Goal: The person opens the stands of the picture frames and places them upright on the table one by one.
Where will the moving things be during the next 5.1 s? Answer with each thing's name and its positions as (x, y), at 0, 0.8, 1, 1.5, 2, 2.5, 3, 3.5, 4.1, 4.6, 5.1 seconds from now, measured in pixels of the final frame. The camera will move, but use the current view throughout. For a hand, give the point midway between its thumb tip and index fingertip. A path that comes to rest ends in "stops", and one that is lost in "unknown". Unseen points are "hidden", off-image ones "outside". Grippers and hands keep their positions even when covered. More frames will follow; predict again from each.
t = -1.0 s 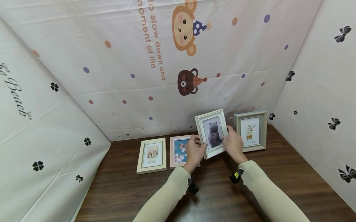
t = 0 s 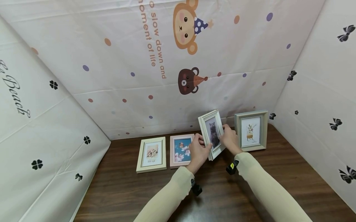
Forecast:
right hand: (225, 131) (222, 124) (220, 120) (215, 117) (210, 115) (204, 118) (203, 120) (204, 119) (204, 120) (209, 119) (217, 118)

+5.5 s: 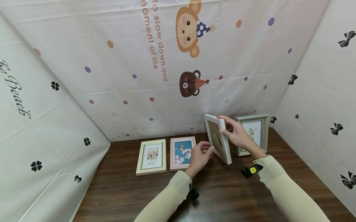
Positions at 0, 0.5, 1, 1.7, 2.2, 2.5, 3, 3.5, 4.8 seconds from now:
left hand: (214, 147) (219, 148) (222, 149) (219, 149) (214, 147) (213, 146) (213, 147) (212, 142) (223, 146)

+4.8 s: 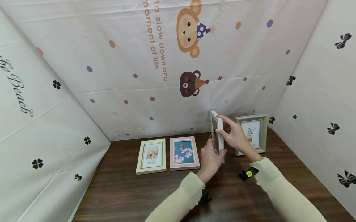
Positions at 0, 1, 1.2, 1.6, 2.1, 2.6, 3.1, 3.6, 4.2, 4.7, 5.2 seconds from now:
left hand: (223, 145) (222, 149) (219, 148) (214, 148) (207, 146) (202, 147) (202, 146) (202, 144) stops
right hand: (219, 123) (216, 125) (219, 124) (229, 126) (233, 130) (230, 133) stops

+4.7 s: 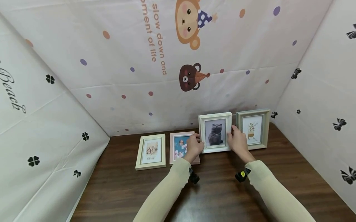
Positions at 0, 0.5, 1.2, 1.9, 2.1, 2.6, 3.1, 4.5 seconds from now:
left hand: (204, 140) (205, 140) (205, 139) (201, 138) (201, 138) (198, 137) (192, 140) (175, 145)
right hand: (232, 129) (233, 129) (234, 129) (235, 130) (235, 130) (234, 131) (231, 133) (207, 142)

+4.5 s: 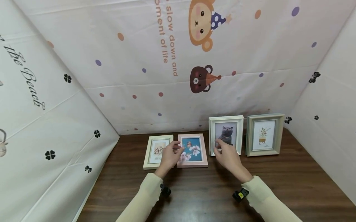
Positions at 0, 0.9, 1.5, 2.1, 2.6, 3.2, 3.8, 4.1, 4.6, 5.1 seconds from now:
pink picture frame with blue floral picture: (192, 150) (192, 150) (191, 150) (191, 150) (191, 150) (191, 150) (190, 147) (190, 146) (188, 141) (189, 135)
left hand: (183, 146) (178, 147) (182, 153) (183, 154) (183, 155) (182, 157) (182, 153) (180, 152) (178, 146) (177, 140)
right hand: (216, 145) (205, 147) (202, 152) (201, 156) (201, 156) (201, 153) (202, 151) (202, 149) (203, 142) (204, 137)

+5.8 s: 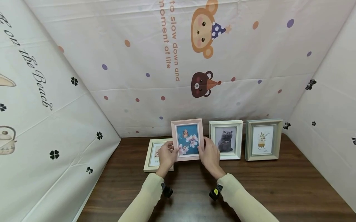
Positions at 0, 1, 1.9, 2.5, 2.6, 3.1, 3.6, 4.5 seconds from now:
left hand: (177, 146) (177, 148) (182, 153) stops
right hand: (203, 142) (201, 139) (199, 140) (198, 140) (198, 139) (195, 131) (184, 125) (177, 127)

